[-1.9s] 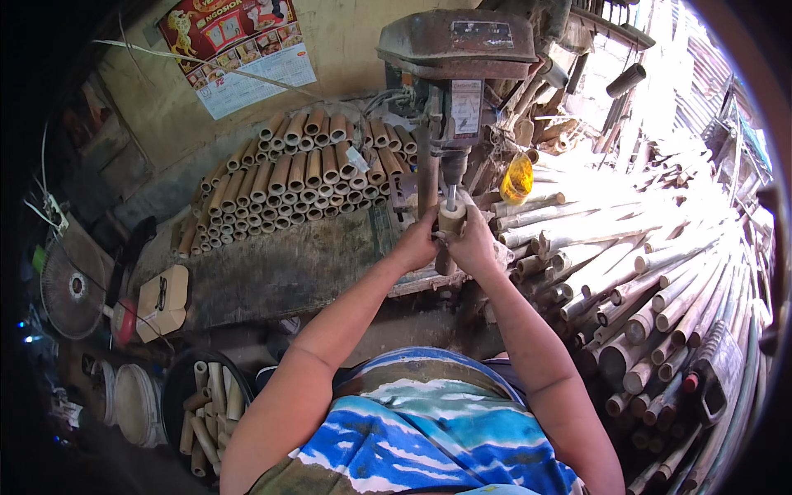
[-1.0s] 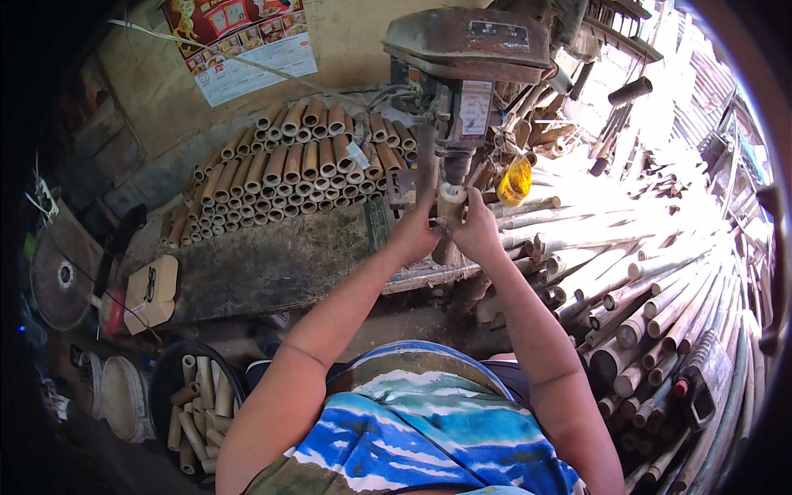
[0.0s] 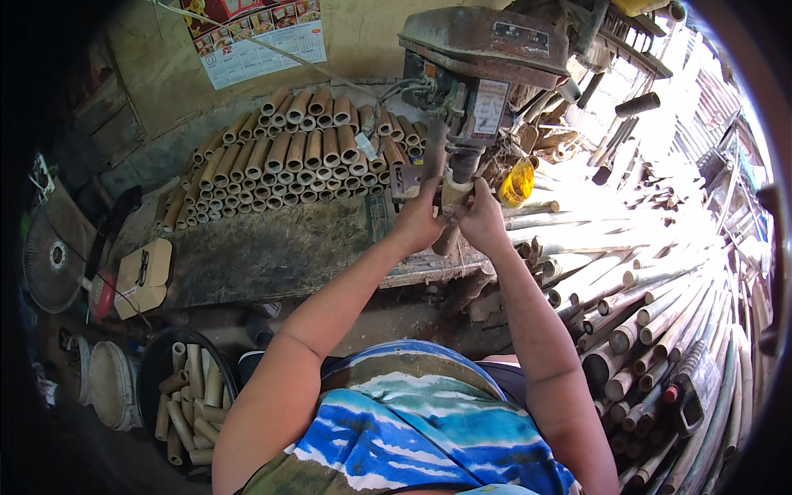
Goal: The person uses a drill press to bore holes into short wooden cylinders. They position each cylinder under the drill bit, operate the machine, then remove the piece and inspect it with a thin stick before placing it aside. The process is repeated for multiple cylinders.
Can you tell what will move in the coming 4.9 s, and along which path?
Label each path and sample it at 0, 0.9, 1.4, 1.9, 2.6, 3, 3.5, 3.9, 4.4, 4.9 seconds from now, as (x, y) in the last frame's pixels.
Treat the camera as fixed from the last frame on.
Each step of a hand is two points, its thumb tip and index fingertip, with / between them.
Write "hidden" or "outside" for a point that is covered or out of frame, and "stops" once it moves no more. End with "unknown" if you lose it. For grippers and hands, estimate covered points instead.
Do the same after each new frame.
short bamboo cylinder: (453, 210) (443, 227) (447, 211) (449, 220) (446, 232) (443, 262) (447, 272) (441, 249) (445, 234) (450, 222)
left hand: (451, 218)/(442, 178) (439, 236)/(436, 200) (444, 220)/(440, 184) (442, 232)/(439, 191) (440, 243)/(438, 208) (434, 271)/(436, 237) (446, 288)/(443, 248) (442, 257)/(439, 222) (437, 240)/(440, 206) (444, 232)/(440, 198)
right hand: (451, 207)/(468, 188) (440, 232)/(457, 194) (444, 210)/(461, 186) (445, 221)/(461, 192) (444, 229)/(456, 210) (438, 268)/(451, 244) (445, 281)/(452, 249) (437, 246)/(449, 227) (443, 236)/(459, 200) (445, 223)/(460, 196)

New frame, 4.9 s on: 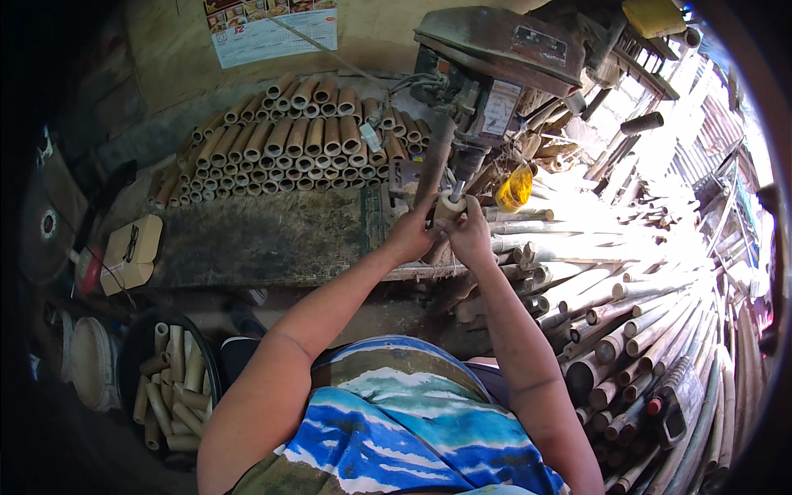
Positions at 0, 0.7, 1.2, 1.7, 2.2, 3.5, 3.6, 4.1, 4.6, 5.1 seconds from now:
short bamboo cylinder: (447, 220) (444, 225) (448, 221) (447, 223) (451, 213) (457, 280) (460, 279) (440, 257) (435, 244) (446, 227)
left hand: (440, 230)/(439, 196) (448, 235)/(435, 202) (447, 228)/(444, 189) (439, 231)/(443, 190) (449, 217)/(451, 177) (443, 291)/(449, 260) (446, 295)/(450, 261) (441, 266)/(437, 233) (441, 250)/(432, 217) (450, 233)/(441, 198)
right hand: (442, 220)/(460, 195) (443, 228)/(452, 201) (444, 224)/(463, 191) (442, 223)/(460, 199) (444, 211)/(465, 194) (449, 289)/(464, 258) (450, 291)/(463, 260) (434, 264)/(443, 239) (430, 243)/(438, 227) (441, 229)/(452, 203)

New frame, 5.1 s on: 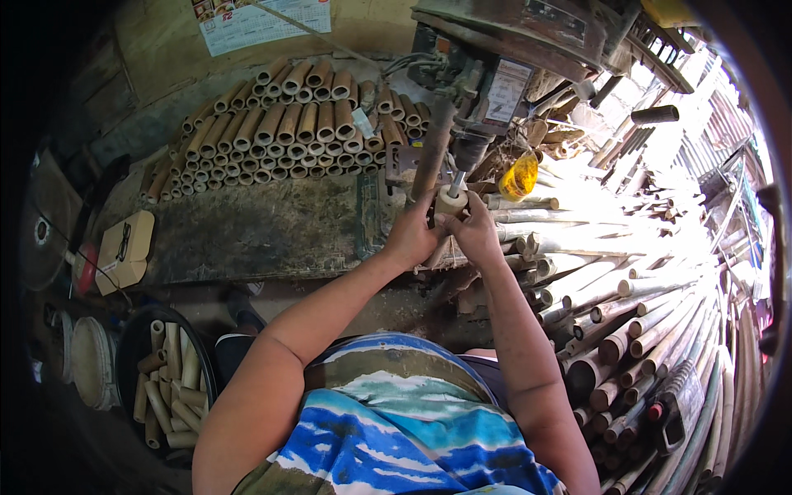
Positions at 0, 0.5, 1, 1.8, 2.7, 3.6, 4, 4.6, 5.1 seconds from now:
short bamboo cylinder: (445, 218) (440, 232) (442, 222) (446, 209) (433, 251) (447, 274) (440, 244) (446, 215) (450, 206)
left hand: (450, 226)/(440, 188) (441, 235)/(432, 199) (446, 226)/(436, 193) (448, 215)/(439, 178) (429, 260)/(429, 228) (443, 294)/(443, 252) (440, 247)/(437, 216) (444, 221)/(442, 188) (451, 210)/(445, 172)
right hand: (440, 220)/(453, 192) (435, 230)/(450, 213) (438, 218)/(451, 198) (440, 208)/(455, 185) (424, 258)/(440, 231) (447, 293)/(447, 255) (435, 247)/(440, 227) (438, 217)/(458, 191) (443, 207)/(462, 186)

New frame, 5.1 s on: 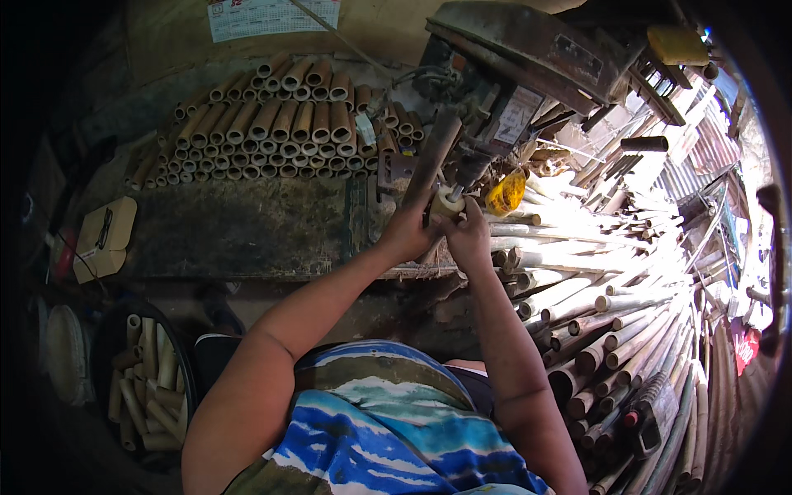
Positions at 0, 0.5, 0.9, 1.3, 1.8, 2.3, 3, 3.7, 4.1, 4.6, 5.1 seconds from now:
short bamboo cylinder: (443, 218) (443, 216) (443, 219) (438, 212) (437, 212) (428, 223) (413, 254) (412, 270) (416, 253) (430, 232) (434, 227)
left hand: (443, 222)/(441, 184) (440, 224)/(439, 187) (443, 224)/(445, 188) (436, 216)/(440, 184) (436, 217)/(440, 181) (419, 225)/(425, 195) (410, 254)/(411, 217) (385, 280)/(385, 277) (410, 273)/(400, 233) (432, 244)/(428, 207) (434, 235)/(433, 198)
right hand: (436, 219)/(455, 199) (434, 215)/(457, 197) (436, 221)/(461, 195) (431, 208)/(454, 191) (429, 208)/(454, 194) (426, 219)/(445, 202) (411, 252)/(429, 235) (418, 261)/(429, 244) (410, 249)/(426, 232) (421, 231)/(438, 213) (424, 227)/(442, 207)

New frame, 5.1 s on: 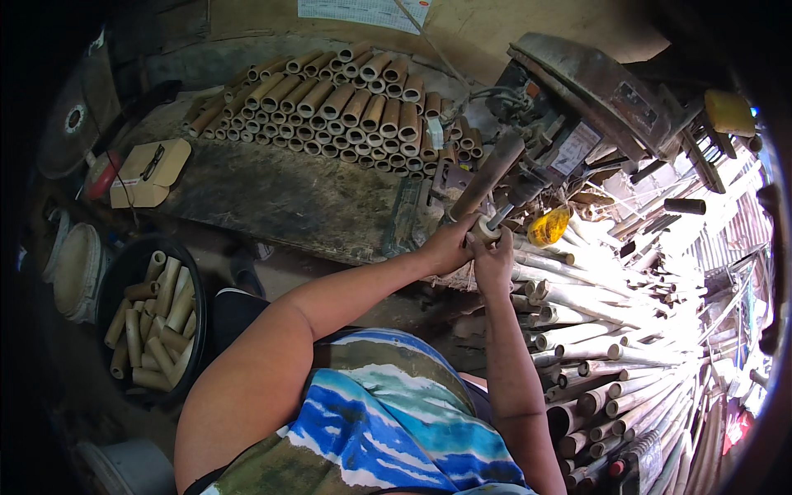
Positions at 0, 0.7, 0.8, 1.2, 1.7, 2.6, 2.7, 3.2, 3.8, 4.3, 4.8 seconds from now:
short bamboo cylinder: (479, 240) (483, 234) (484, 234) (489, 231) (488, 231) (484, 233) (484, 233) (487, 231) (492, 228) (484, 229) (492, 223)
left hand: (478, 247)/(484, 212) (481, 239)/(487, 205) (484, 239)/(490, 205) (488, 238)/(493, 202) (490, 236)/(493, 196) (484, 237)/(486, 201) (484, 236)/(486, 199) (486, 231)/(490, 195) (491, 235)/(497, 192) (483, 233)/(486, 200) (496, 222)/(498, 191)
right hand: (470, 237)/(490, 224) (474, 229)/(495, 226) (476, 228)/(496, 224) (480, 227)/(499, 219) (481, 227)/(503, 213) (476, 229)/(499, 219) (476, 229)/(499, 220) (478, 225)/(501, 220) (485, 224)/(507, 215) (479, 225)/(507, 212) (493, 212)/(516, 209)

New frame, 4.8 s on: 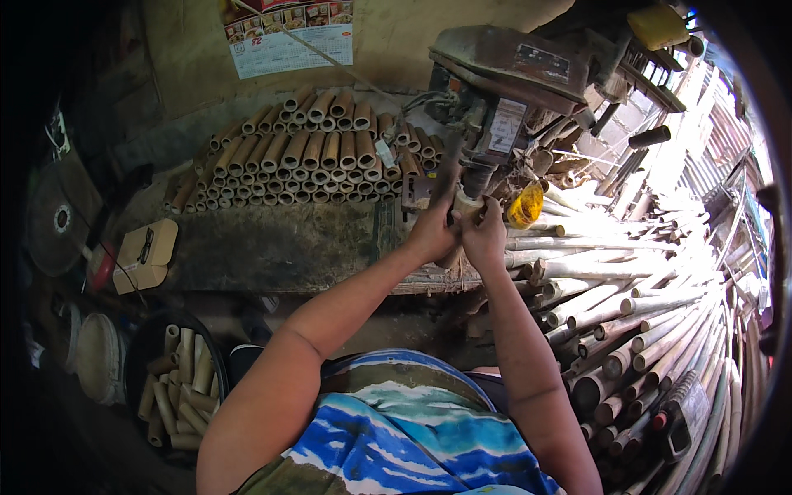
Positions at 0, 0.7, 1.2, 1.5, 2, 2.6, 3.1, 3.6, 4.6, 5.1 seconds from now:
short bamboo cylinder: (460, 220) (461, 222) (455, 229) (456, 226) (452, 236) (455, 222) (454, 229) (459, 219) (456, 231) (453, 241)
left hand: (464, 218)/(458, 189) (464, 227)/(458, 193) (458, 231)/(456, 200) (458, 229)/(456, 202) (454, 234)/(453, 205) (451, 227)/(454, 198) (451, 230)/(454, 200) (455, 224)/(454, 193) (455, 233)/(451, 204) (452, 245)/(447, 212)
right hand: (457, 211)/(480, 200) (460, 220)/(480, 204) (457, 222)/(475, 206) (456, 220)/(475, 204) (448, 224)/(472, 208) (452, 219)/(476, 201) (453, 221)/(474, 202) (452, 215)/(477, 197) (455, 227)/(475, 209) (453, 240)/(471, 219)

